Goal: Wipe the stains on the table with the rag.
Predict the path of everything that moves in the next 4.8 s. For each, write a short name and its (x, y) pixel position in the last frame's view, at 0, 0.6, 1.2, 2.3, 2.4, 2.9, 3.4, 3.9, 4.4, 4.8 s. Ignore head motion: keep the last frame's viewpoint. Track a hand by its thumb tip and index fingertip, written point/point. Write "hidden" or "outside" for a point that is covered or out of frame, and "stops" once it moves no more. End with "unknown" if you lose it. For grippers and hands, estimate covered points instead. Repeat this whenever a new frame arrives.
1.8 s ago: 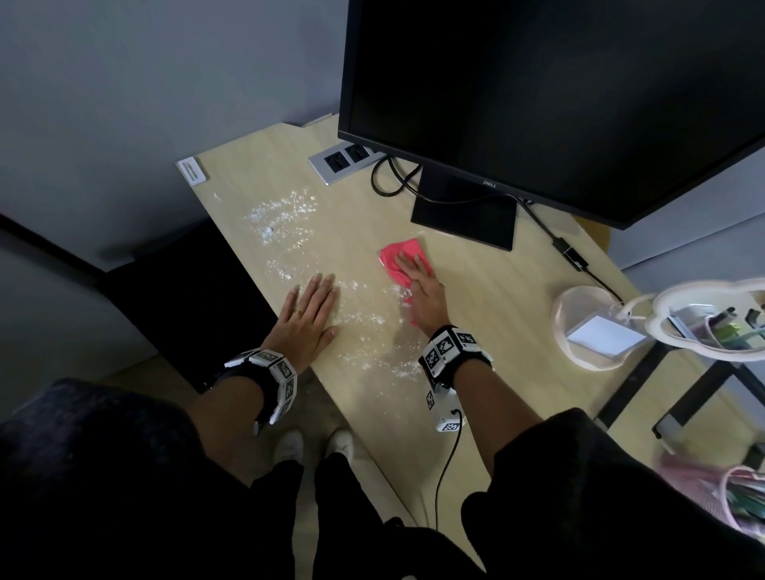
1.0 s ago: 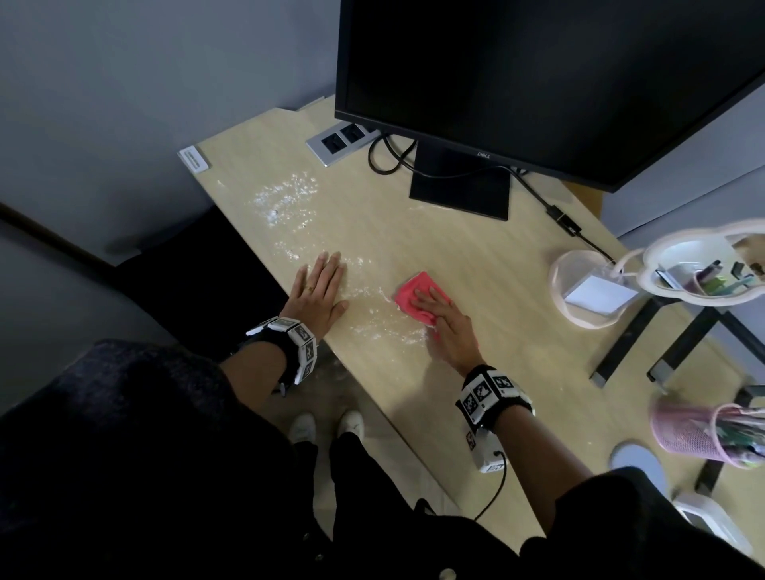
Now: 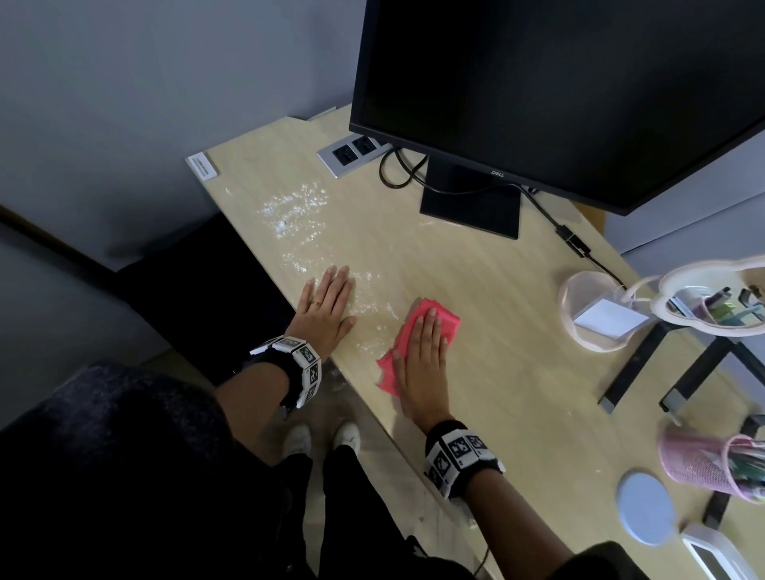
pink rag: (422, 337) (398, 307) (413, 302) (381, 299) (380, 297) (372, 286) (375, 281) (432, 313) (419, 301) (394, 296)
left hand: (353, 314)/(345, 278) (354, 309)/(346, 278) (352, 307)/(343, 284) (347, 304)/(346, 282) (346, 305)/(345, 281) (326, 289)/(313, 263) (313, 282)/(292, 269) (381, 318)/(390, 284) (386, 322)/(396, 298) (364, 301)/(368, 292)
right hand: (401, 347)/(424, 319) (375, 319)/(396, 290) (421, 304)/(411, 281) (357, 344)/(376, 297) (355, 338)/(372, 297) (346, 310)/(370, 274) (372, 283)/(360, 272) (470, 301)/(448, 303) (434, 296)/(442, 289) (379, 319)/(385, 288)

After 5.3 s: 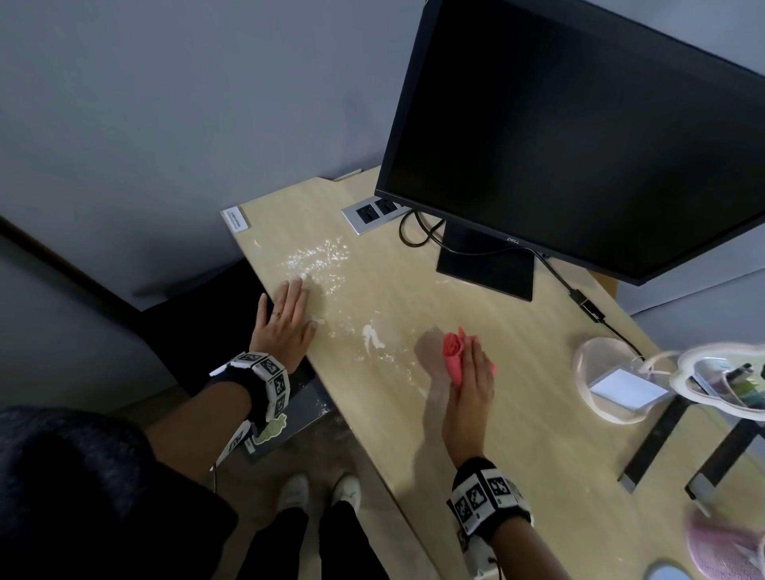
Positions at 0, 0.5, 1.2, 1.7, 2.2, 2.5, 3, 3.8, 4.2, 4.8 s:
pink rag: (461, 358) (407, 355) (353, 292) (363, 336) (336, 297) (339, 258) (319, 237) (343, 306) (345, 229) (284, 237)
left hand: (313, 322)/(301, 296) (310, 313)/(298, 295) (309, 314)/(300, 294) (286, 297)/(277, 277) (287, 293)/(277, 272) (287, 294)/(278, 272) (286, 293)/(273, 270) (274, 299)/(268, 278) stops
right hand: (458, 376)/(471, 342) (383, 357)/(414, 347) (349, 302)/(359, 279) (353, 352)/(371, 322) (321, 312)/(341, 285) (326, 271)/(346, 247) (315, 250)/(315, 220) (350, 307)/(347, 287) (336, 234)/(354, 216) (298, 253)/(271, 228)

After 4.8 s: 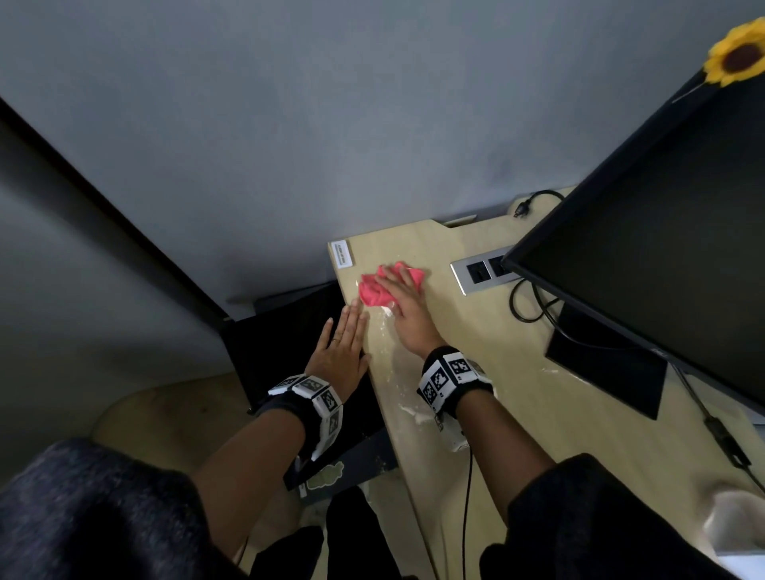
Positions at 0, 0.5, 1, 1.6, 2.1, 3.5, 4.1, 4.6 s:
pink rag: (388, 286) (387, 332) (411, 407) (418, 391) (446, 463) (512, 539) outside outside
left hand: (366, 354)/(359, 327) (373, 351)/(363, 310) (369, 367)/(362, 312) (372, 365)/(362, 312) (384, 385)/(366, 341) (452, 454)/(428, 388) (435, 437)/(433, 385) (434, 441)/(429, 386)
right hand: (398, 305)/(378, 273) (388, 354)/(372, 324) (419, 427)/(398, 409) (420, 404)/(408, 373) (446, 483)/(430, 457) (495, 563)/(513, 517) outside outside

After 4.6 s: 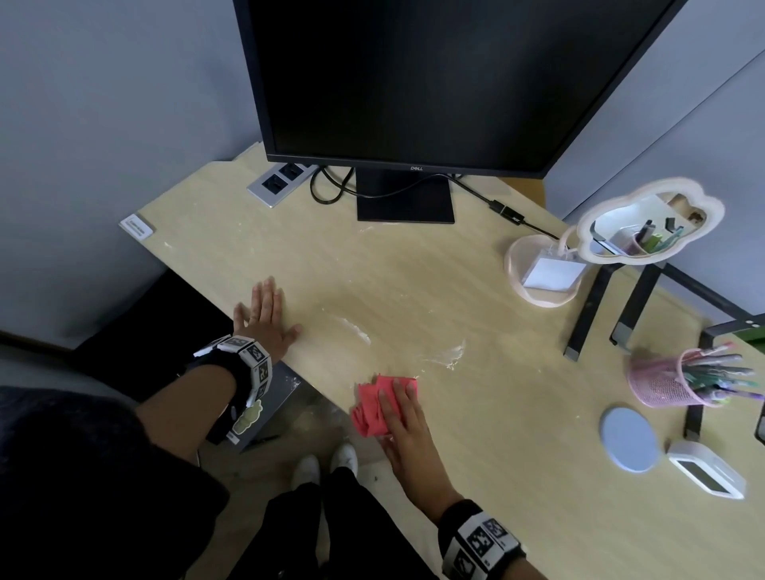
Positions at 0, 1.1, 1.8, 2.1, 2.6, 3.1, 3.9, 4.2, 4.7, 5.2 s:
pink rag: (384, 404) (430, 368) (416, 360) (353, 313) (321, 331) (333, 316) (469, 435) (424, 418) (414, 398) (370, 422)
left hand: (297, 325)/(273, 289) (302, 325)/(275, 288) (300, 323)/(275, 288) (299, 323)/(275, 288) (297, 323)/(274, 288) (297, 324)/(274, 288) (333, 352)/(329, 308) (345, 373)/(352, 330) stops
right hand: (378, 429)/(384, 390) (415, 399)/(430, 363) (398, 381)/(422, 356) (350, 333)/(348, 307) (328, 341)/(313, 330) (345, 330)/(327, 308) (466, 456)/(477, 423) (410, 437)/(435, 414) (403, 414)/(411, 393) (372, 446)/(360, 418)

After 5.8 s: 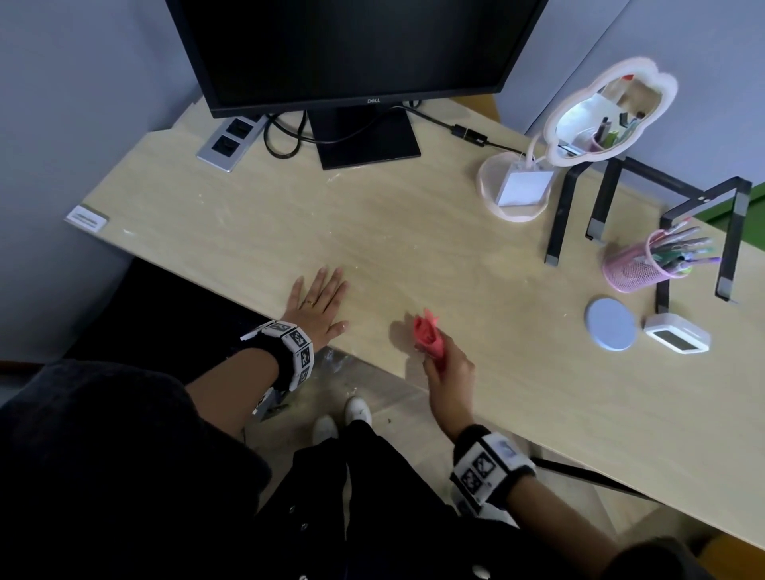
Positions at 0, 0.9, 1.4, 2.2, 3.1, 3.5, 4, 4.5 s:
pink rag: (428, 337) (462, 401) (462, 331) (460, 303) (391, 249) (406, 200) (369, 166) (295, 206)
left hand: (347, 320)/(342, 280) (344, 316)/(343, 280) (339, 311)/(337, 272) (270, 277)/(250, 252) (265, 261)/(245, 242) (268, 258)/(248, 237) (266, 255)/(247, 232) (267, 255)/(249, 247)
right hand: (427, 359)/(431, 329) (464, 419)/(457, 393) (474, 340)/(464, 325) (438, 333)/(467, 305) (394, 269)/(402, 241) (404, 221)/(411, 192) (363, 180)/(373, 157) (301, 220)/(290, 198)

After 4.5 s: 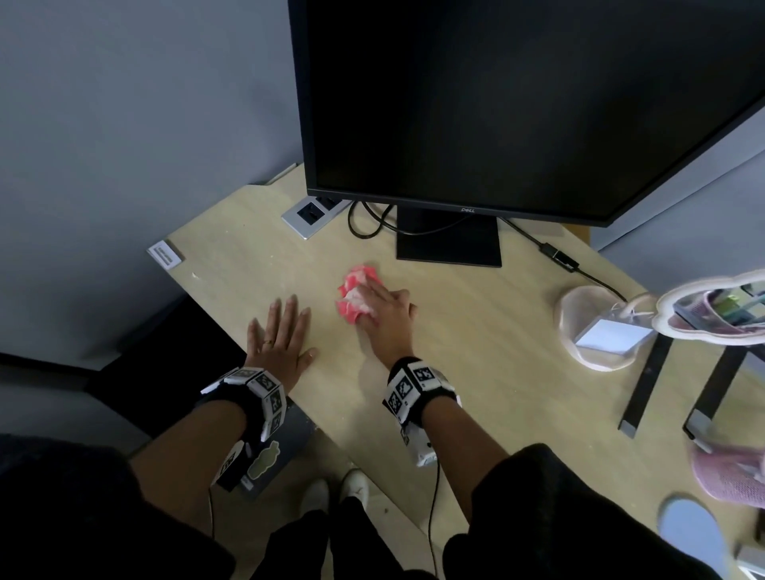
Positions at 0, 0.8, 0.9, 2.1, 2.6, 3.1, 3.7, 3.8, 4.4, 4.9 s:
pink rag: (359, 294) (434, 325) (398, 343) (361, 260) (300, 253) (278, 293) (251, 240) (233, 238) (231, 297) (303, 370)
left hand: (316, 338)/(301, 319) (315, 347)/(303, 308) (315, 347)/(304, 308) (273, 313)/(250, 277) (266, 304)/(241, 273) (273, 306)/(243, 296) (262, 318)/(192, 291) (256, 318)/(192, 293) (263, 333)/(208, 318) (284, 365)/(268, 322)
right hand: (360, 310)/(356, 284) (431, 342)/(440, 312) (399, 363)/(399, 330) (366, 278)/(365, 253) (301, 271)/(298, 245) (283, 302)/(274, 286) (257, 255)/(248, 232) (242, 253)/(228, 231) (244, 309)/(223, 296) (325, 382)/(297, 371)

